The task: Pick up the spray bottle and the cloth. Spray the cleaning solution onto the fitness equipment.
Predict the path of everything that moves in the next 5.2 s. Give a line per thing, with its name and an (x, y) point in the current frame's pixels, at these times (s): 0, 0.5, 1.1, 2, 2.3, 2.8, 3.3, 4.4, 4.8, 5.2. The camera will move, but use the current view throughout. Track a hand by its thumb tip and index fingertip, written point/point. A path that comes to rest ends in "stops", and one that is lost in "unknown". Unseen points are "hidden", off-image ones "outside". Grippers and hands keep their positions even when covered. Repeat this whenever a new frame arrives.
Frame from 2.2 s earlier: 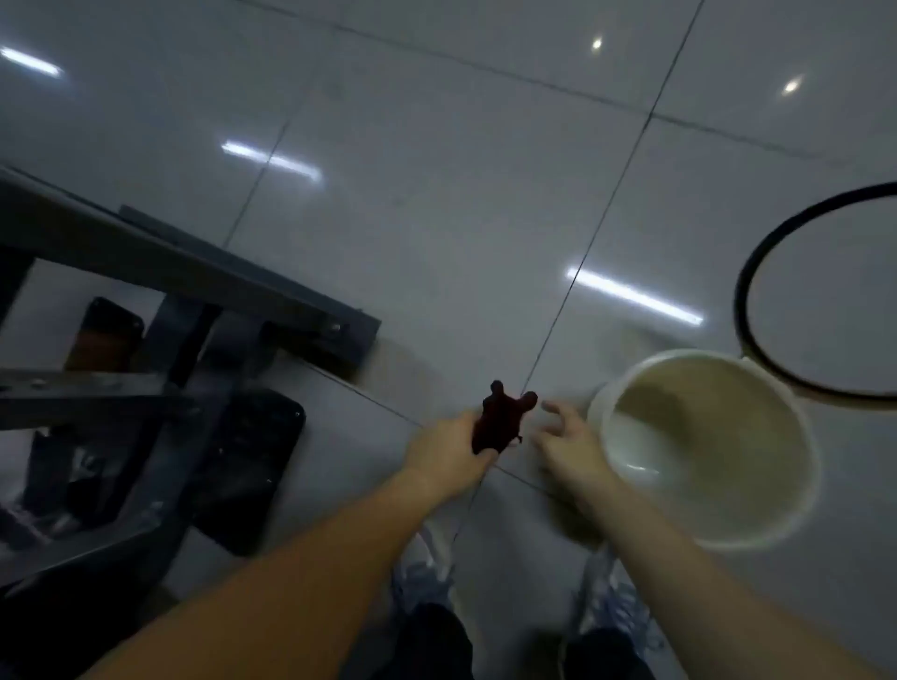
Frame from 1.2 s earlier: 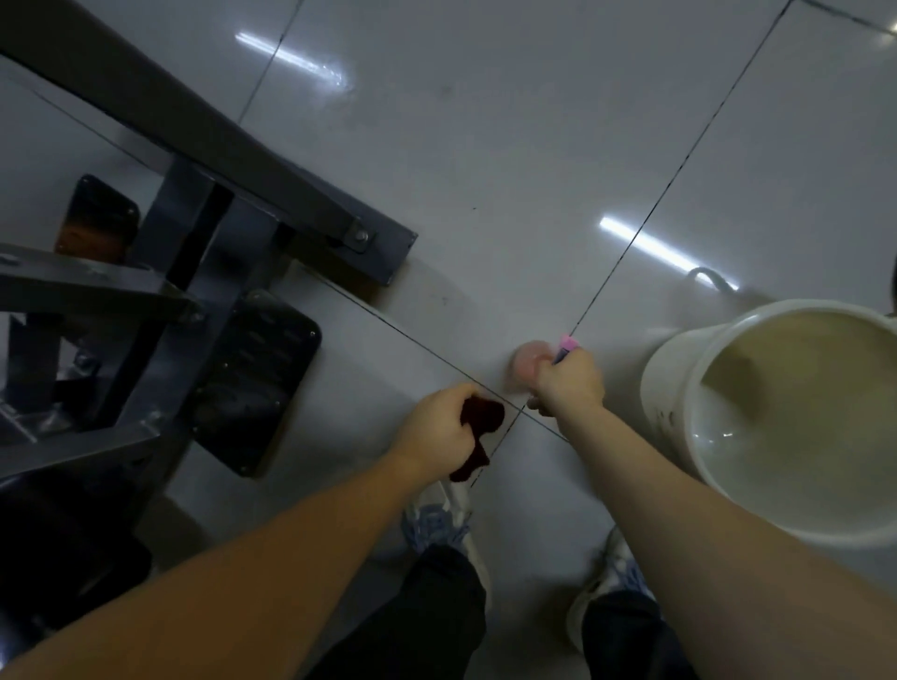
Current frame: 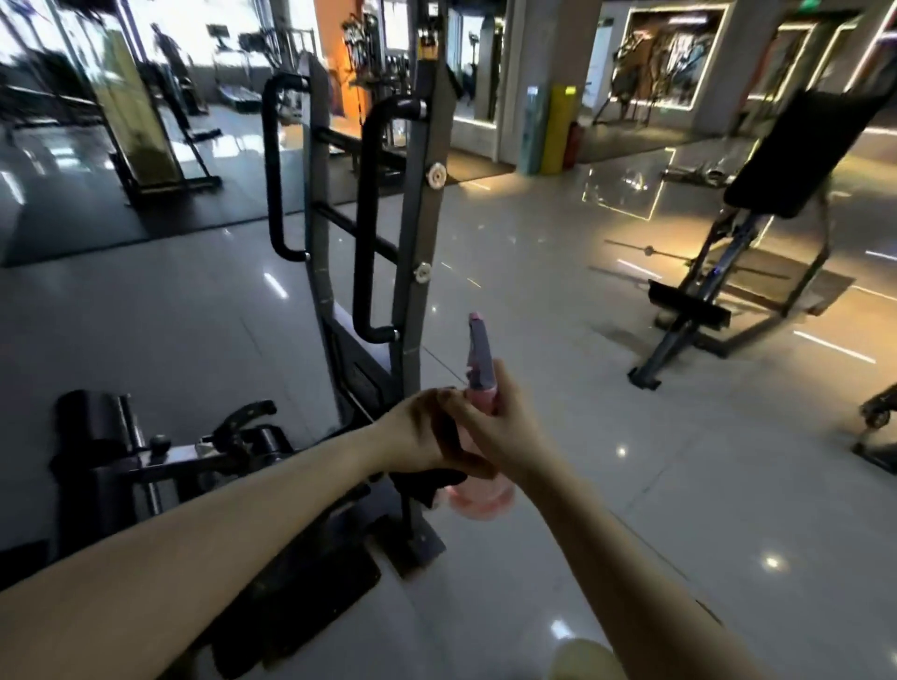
dark red cloth: (428, 474) (297, 316) (323, 239) (294, 288) (300, 286) (328, 234) (339, 261) (245, 266) (242, 257) (240, 249)
pink spray bottle: (481, 446) (386, 298) (369, 274) (385, 397) (390, 385) (453, 260) (474, 293) (305, 255) (294, 218) (295, 221)
left hand: (493, 477)/(493, 430) (346, 311)/(350, 277) (346, 200)/(356, 172) (329, 262)/(341, 252) (336, 257)/(344, 246) (364, 182)/(361, 192) (363, 211)/(358, 207) (273, 236)/(286, 235) unknown
right hand: (443, 397)/(462, 379) (371, 244)/(376, 227) (347, 201)/(357, 207) (362, 349)/(363, 339) (369, 345)/(364, 324) (435, 212)/(428, 194) (436, 254)/(428, 238) (291, 189)/(287, 186) (280, 150)/(287, 160) unknown

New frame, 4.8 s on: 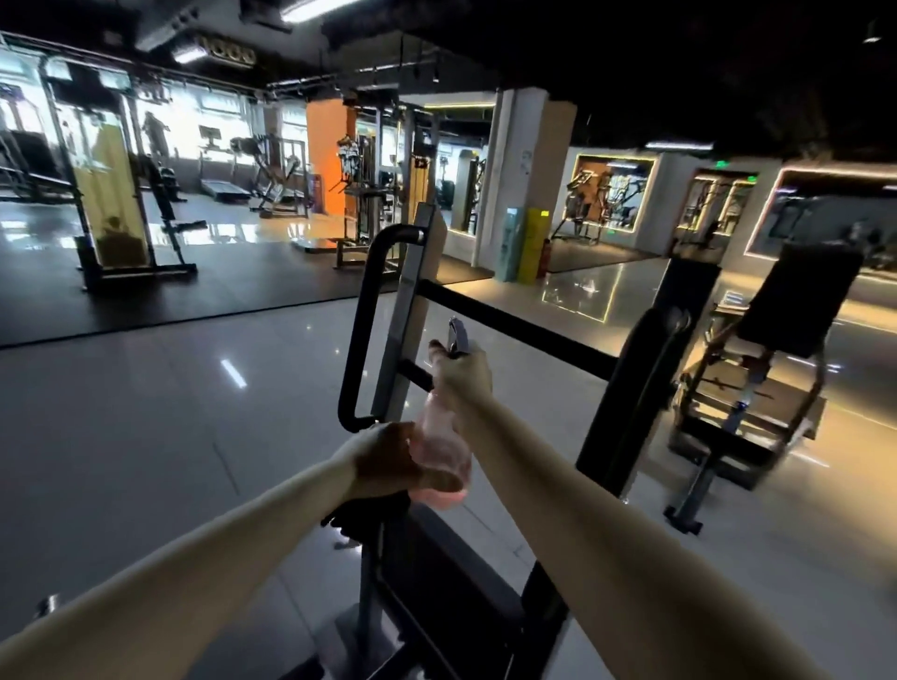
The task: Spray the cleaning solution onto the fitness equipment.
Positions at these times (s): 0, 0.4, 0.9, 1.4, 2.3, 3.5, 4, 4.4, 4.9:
dark red cloth: (384, 518) (374, 497) (363, 473) (356, 523) (296, 527) (536, 452) (583, 449) (597, 445) (661, 454)
pink spray bottle: (443, 435) (448, 441) (455, 450) (444, 522) (385, 493) (714, 548) (780, 500) (726, 455) (640, 398)

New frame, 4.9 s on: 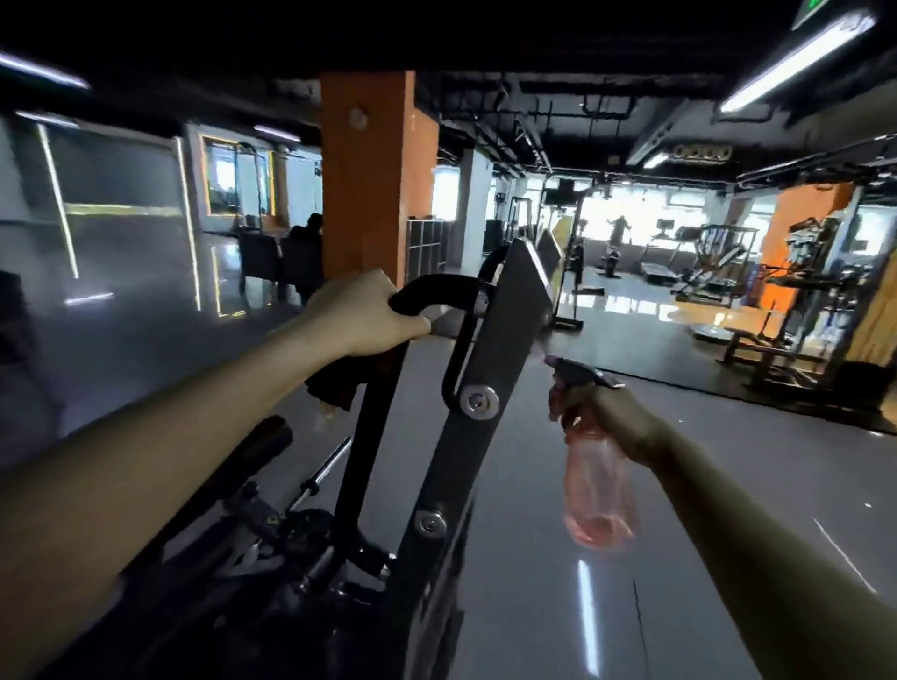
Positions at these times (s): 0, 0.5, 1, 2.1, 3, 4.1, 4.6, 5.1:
dark red cloth: (343, 379) (458, 470) (469, 468) (536, 555) (517, 458) (550, 384) (560, 360) (561, 358)
pink spray bottle: (596, 474) (632, 449) (600, 425) (592, 499) (579, 460) (535, 386) (544, 334) (543, 342)
left hand: (434, 323)/(392, 338) (557, 374)/(509, 374) (532, 371)/(497, 375) (549, 476)/(529, 474) (494, 410)/(508, 417) (538, 339)/(514, 353) (536, 316)/(536, 340) (543, 313)/(530, 336)
right hand: (565, 411)/(544, 382) (609, 378)/(593, 363) (590, 365)/(577, 355) (549, 435)/(548, 452) (543, 414)/(540, 427) (510, 363)/(496, 364) (523, 305)/(536, 313) (523, 318)/(533, 323)

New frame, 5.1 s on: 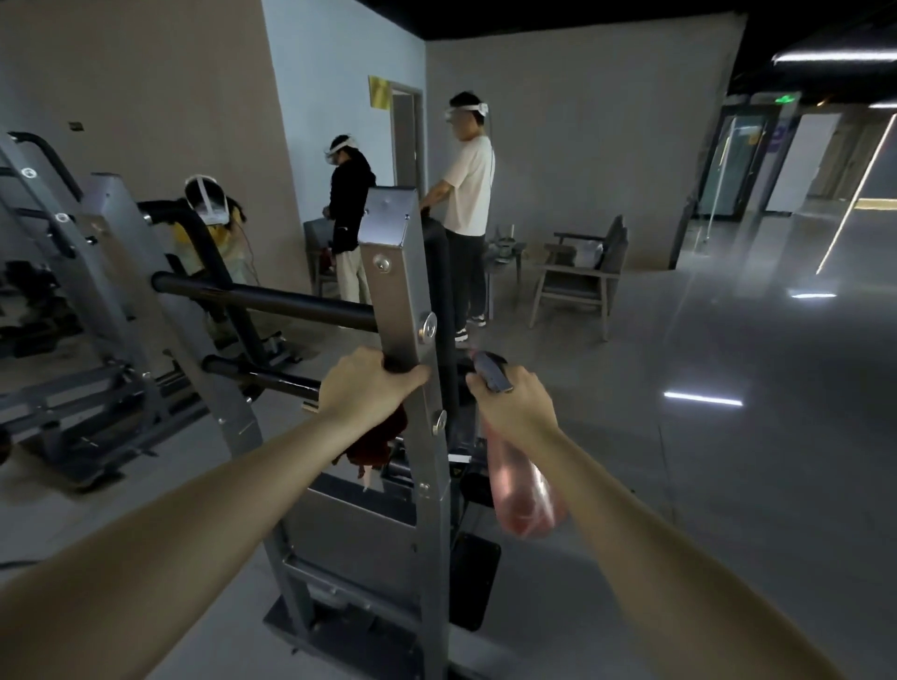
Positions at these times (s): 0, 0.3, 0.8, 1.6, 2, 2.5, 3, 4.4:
dark red cloth: (374, 440) (385, 444) (394, 440) (464, 440) (466, 439) (481, 439) (495, 440) (535, 394)
pink spray bottle: (517, 465) (534, 528) (539, 460) (545, 378) (524, 334) (512, 303) (541, 371) (579, 356)
left hand: (435, 364)/(409, 384) (435, 372)/(409, 377) (423, 377)/(414, 380) (447, 348)/(418, 368) (439, 355)/(424, 378) unknown
right hand: (478, 374)/(489, 399) (478, 441)/(487, 460) (489, 424)/(483, 415) (506, 364)/(491, 362) (491, 309)/(479, 309) (482, 270)/(470, 273) (504, 368)/(504, 371) (542, 345)/(536, 350)

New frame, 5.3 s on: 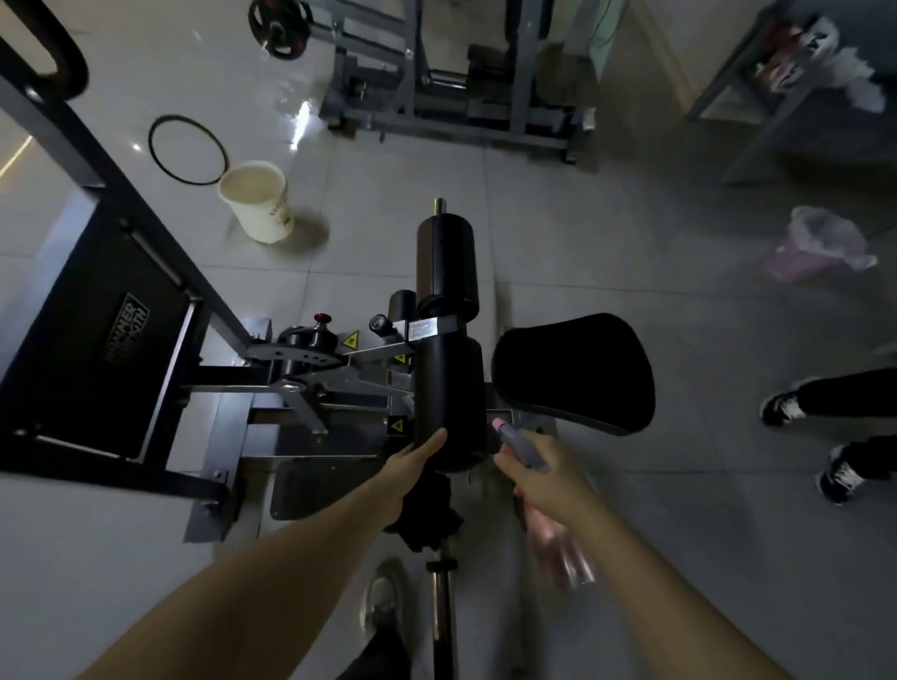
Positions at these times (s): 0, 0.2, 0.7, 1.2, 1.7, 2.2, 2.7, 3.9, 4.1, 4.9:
dark red cloth: (423, 515) (437, 513) (468, 509) (482, 516) (449, 517) (474, 517) (507, 494) (506, 503) (504, 507) (513, 498)
pink spray bottle: (549, 526) (559, 512) (609, 462) (610, 451) (596, 435) (608, 417) (624, 411) (633, 410) (635, 412) (651, 420)
left hand: (454, 432)/(442, 457) (447, 434)/(432, 457) (460, 428)/(434, 460) (471, 432)/(427, 447) (455, 433)/(423, 448) (470, 440)/(411, 450) (474, 424)/(432, 460) (474, 431)/(448, 468) (467, 437)/(452, 472) (477, 437)/(465, 469)
right hand: (491, 453)/(501, 460) (494, 442)/(512, 458) (535, 424)/(557, 432) (533, 418)/(558, 425) (529, 416)/(537, 417) (535, 401)/(557, 403) (559, 405)/(568, 402) (562, 407)/(573, 406) (564, 408)/(577, 406) (583, 417)/(593, 412)

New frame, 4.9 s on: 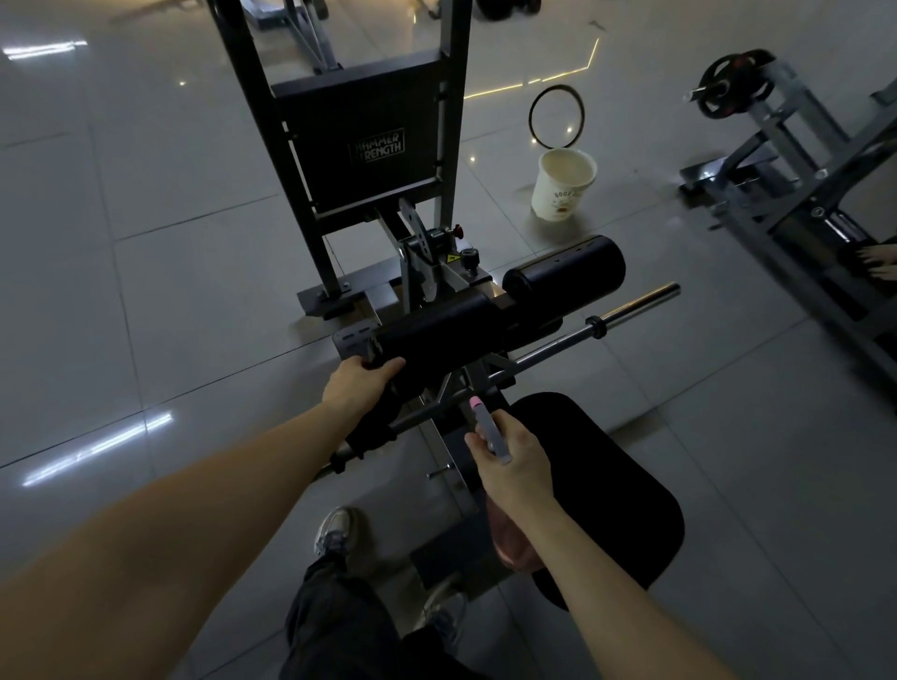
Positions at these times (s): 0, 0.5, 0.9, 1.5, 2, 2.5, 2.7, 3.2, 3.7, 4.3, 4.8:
dark red cloth: (373, 425) (314, 499) (199, 616) (181, 615) (232, 520) (264, 501) (264, 502) (237, 535) (179, 554) (181, 531) (258, 468)
pink spray bottle: (509, 516) (471, 524) (396, 587) (277, 613) (352, 557) (419, 523) (417, 517) (347, 555) (313, 502) (357, 504) (383, 518)
left hand: (403, 357)/(380, 372) (327, 446)/(329, 452) (231, 544)/(219, 564) (193, 560)/(173, 543) (297, 501)/(279, 488) (300, 483)/(303, 474) (300, 481)/(303, 473) (251, 498)/(236, 497) (216, 524)/(209, 512) (220, 522)/(202, 515) (288, 449)/(277, 444)
right hand: (467, 434)/(478, 441) (436, 455)/(439, 447) (359, 534)/(358, 529) (241, 568)/(253, 575) (333, 510)/(338, 520) (415, 471)/(416, 482) (398, 470)/(404, 469) (302, 523)/(306, 526) (263, 506)/(265, 498) (309, 489)/(305, 483) (355, 470)/(356, 455)

